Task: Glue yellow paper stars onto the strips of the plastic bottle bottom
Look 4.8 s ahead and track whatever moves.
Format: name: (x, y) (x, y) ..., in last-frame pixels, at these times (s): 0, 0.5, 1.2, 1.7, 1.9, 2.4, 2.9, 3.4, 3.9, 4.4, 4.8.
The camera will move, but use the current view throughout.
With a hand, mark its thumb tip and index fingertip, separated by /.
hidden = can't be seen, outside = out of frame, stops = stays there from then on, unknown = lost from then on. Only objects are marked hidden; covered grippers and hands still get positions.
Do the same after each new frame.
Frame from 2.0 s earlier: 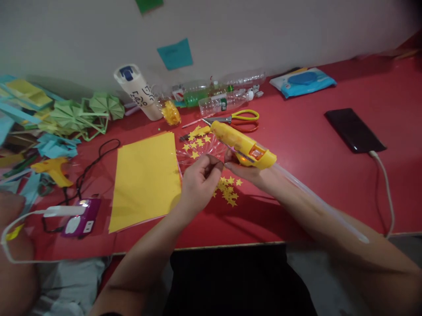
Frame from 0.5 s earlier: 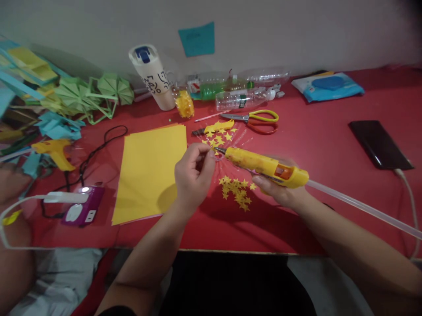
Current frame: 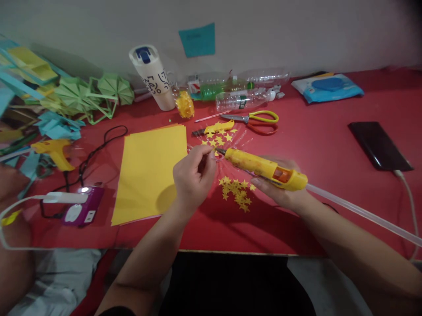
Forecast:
yellow hot glue gun: (265, 168) (270, 162) (277, 154) (247, 149) (245, 151) (245, 152) (242, 153) (250, 147) (255, 143) (268, 128) (279, 128)
yellow paper star: (216, 153) (234, 166) (242, 158) (231, 159) (227, 160) (226, 160) (225, 162) (225, 157) stops
left hand: (211, 155)/(216, 159) (229, 168)/(227, 169) (222, 161)/(221, 161) (220, 159)/(223, 156) (219, 158)/(224, 156) (219, 159)/(224, 159) (221, 160)/(223, 160) (220, 158)/(221, 156) (220, 158)/(223, 156) (218, 162)/(221, 143) (215, 167)/(210, 132)

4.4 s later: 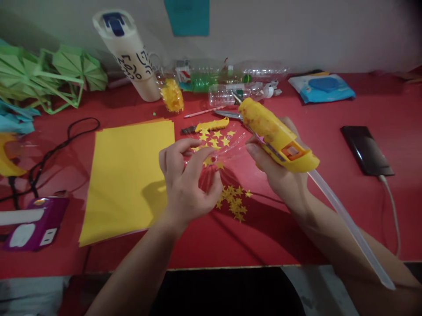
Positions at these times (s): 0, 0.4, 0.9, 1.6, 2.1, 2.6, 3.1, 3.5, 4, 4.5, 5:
yellow hot glue gun: (276, 135) (283, 133) (275, 142) (270, 142) (267, 145) (283, 138) (282, 141) (282, 141) (281, 145) (269, 161) (277, 184)
yellow paper star: (221, 164) (221, 167) (218, 166) (213, 162) (199, 152) (202, 157) stops
yellow paper star: hidden hidden hidden hidden hidden hidden hidden (228, 189) (237, 187) (246, 178) (214, 160)
left hand: (213, 171)/(218, 151) (209, 175)/(205, 137) (200, 178)/(186, 153) (201, 177)/(190, 153) (193, 161)/(190, 145) (195, 177)/(198, 175) (225, 198)/(223, 196) (228, 198)/(225, 199) (239, 186)/(237, 194) (244, 182)/(243, 186) (212, 165)/(212, 170)
right hand: (244, 142)/(255, 148) (260, 137)/(264, 141) (257, 149)/(260, 150) (254, 148)/(254, 152) (250, 150)/(254, 157) (262, 144)/(264, 150) (263, 146)/(265, 150) (263, 147)/(265, 153) (260, 152)/(264, 156) (242, 176)/(244, 174) (249, 190)/(258, 197)

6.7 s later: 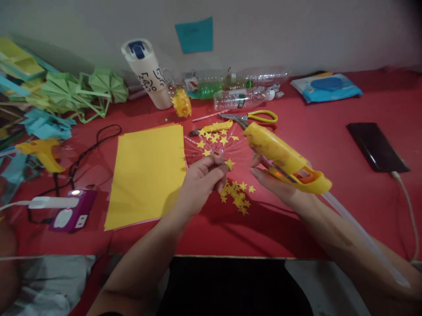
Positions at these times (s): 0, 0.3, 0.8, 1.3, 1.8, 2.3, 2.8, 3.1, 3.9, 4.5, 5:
yellow hot glue gun: hidden (260, 168) (261, 149) (240, 148) (239, 148) (239, 147) (237, 149) (240, 148) (259, 132) (268, 124) (269, 124)
yellow paper star: (229, 164) (230, 170) (233, 154) (228, 155) (225, 156) (225, 156) (225, 155) (225, 155) (225, 152) stops
left hand: (229, 167)/(224, 170) (229, 170)/(219, 181) (219, 160)/(217, 157) (220, 156)/(220, 152) (221, 157)/(223, 152) (222, 158)/(224, 154) (221, 155)/(224, 154) (218, 154)/(221, 155) (217, 155)/(222, 149) (223, 156)/(221, 151) (224, 153)/(219, 154)

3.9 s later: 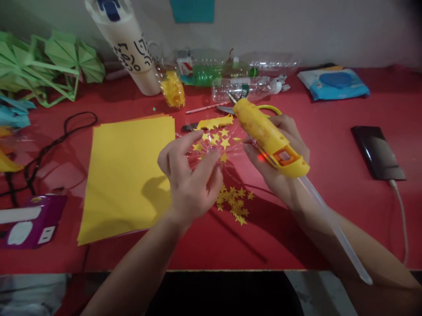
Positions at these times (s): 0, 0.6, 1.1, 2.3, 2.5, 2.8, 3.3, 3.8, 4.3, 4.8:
yellow hot glue gun: (270, 138) (286, 131) (287, 131) (299, 108) (294, 121) (288, 136) (290, 137) (304, 140) (300, 138) (295, 141)
left hand: (215, 162)/(222, 155) (223, 162)/(220, 155) (224, 160)/(217, 159) (163, 138)/(168, 157) (170, 141)/(168, 142) (169, 143)/(167, 139) (215, 186)/(219, 195) (238, 205)/(233, 202) (242, 194)/(236, 195) (240, 195)/(239, 185)
right hand: (244, 144)/(248, 148) (255, 139)/(259, 145) (257, 139)/(264, 148) (267, 121)/(272, 123) unknown

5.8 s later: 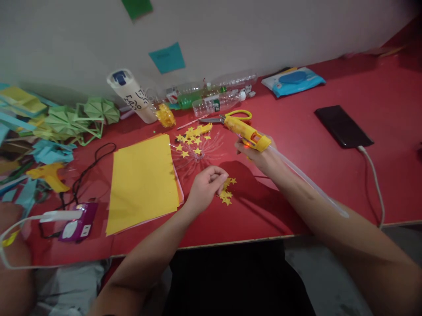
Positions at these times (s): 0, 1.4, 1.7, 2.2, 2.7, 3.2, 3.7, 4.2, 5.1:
yellow hot glue gun: (247, 133) (244, 154) (237, 163) (236, 163) (236, 164) (235, 163) (235, 164) (236, 164) (233, 168)
yellow paper star: (222, 176) (201, 159) (193, 155) (193, 156) (192, 157) (193, 156) (192, 156) (193, 156) (203, 165)
left hand: (227, 174)/(225, 179) (203, 164)/(200, 168) (192, 159)/(193, 162) (192, 160)/(195, 161) (193, 159)/(194, 163) (193, 160)/(195, 163) (193, 160)/(195, 163) (193, 159)/(194, 162) (202, 170)/(198, 171)
right hand: (235, 144)/(241, 147) (224, 164)/(230, 167) (221, 174)/(231, 178) stops

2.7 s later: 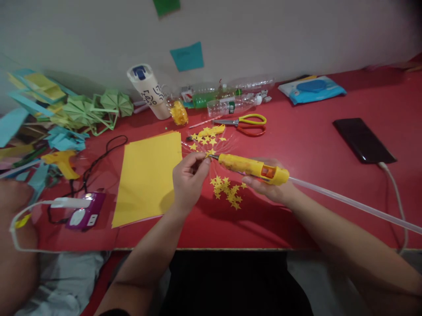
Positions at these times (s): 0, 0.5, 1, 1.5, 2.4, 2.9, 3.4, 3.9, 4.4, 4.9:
yellow hot glue gun: (253, 168) (253, 167) (253, 168) (253, 168) (251, 172) (249, 174) (244, 154) (228, 163) (227, 158) (224, 159)
yellow paper star: (208, 156) (209, 156) (208, 156) (209, 156) (219, 166) (222, 176) (220, 159) (216, 161) (212, 163) (211, 163)
left hand: (208, 159)/(209, 163) (208, 160)/(210, 163) (208, 160)/(210, 163) (208, 159)/(209, 162) (218, 171)/(214, 171) (218, 179)/(214, 185) (205, 165)/(207, 162) (208, 164)/(208, 160) (208, 165)/(211, 162) (210, 165)/(212, 163)

